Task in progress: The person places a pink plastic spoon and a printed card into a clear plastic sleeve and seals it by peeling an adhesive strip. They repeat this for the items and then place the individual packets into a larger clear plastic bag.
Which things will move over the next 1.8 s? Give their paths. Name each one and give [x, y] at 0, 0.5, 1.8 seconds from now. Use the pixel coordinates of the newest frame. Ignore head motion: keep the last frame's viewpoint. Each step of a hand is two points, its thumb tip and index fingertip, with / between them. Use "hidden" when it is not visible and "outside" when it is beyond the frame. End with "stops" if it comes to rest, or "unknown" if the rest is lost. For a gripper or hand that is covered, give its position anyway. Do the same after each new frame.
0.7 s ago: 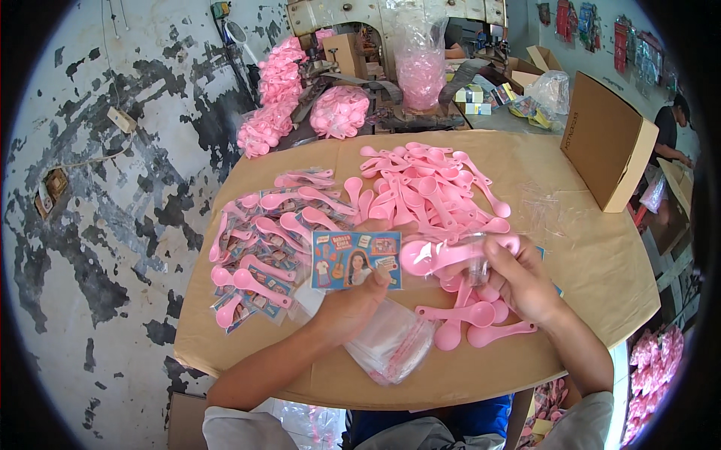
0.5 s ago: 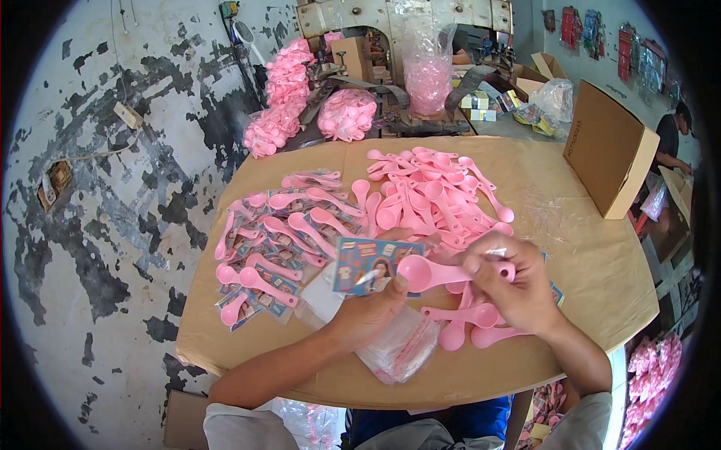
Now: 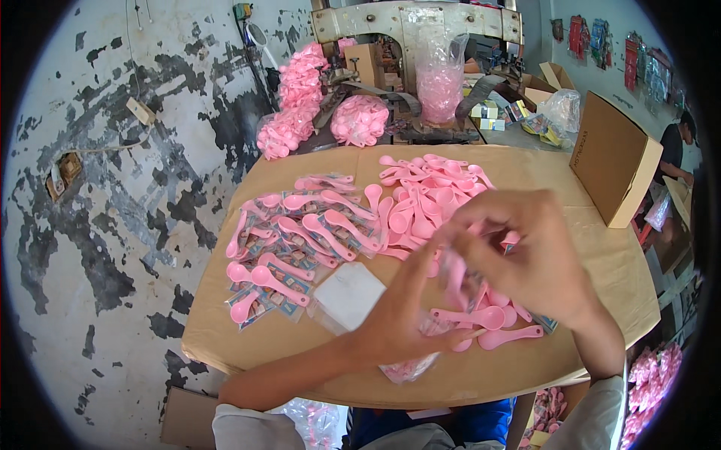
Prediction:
blue printed card with yellow back: [453, 287] [447, 322] [432, 316]
pink plastic spoon: [455, 277] [440, 292] [432, 277]
clear plastic sleeve: [454, 270] [448, 285] [434, 289]
left hand: [460, 303]/[439, 230] [443, 298]/[453, 267] [412, 245]/[432, 249]
right hand: [469, 225]/[469, 226] [458, 230]/[455, 199] [565, 197]/[560, 188]

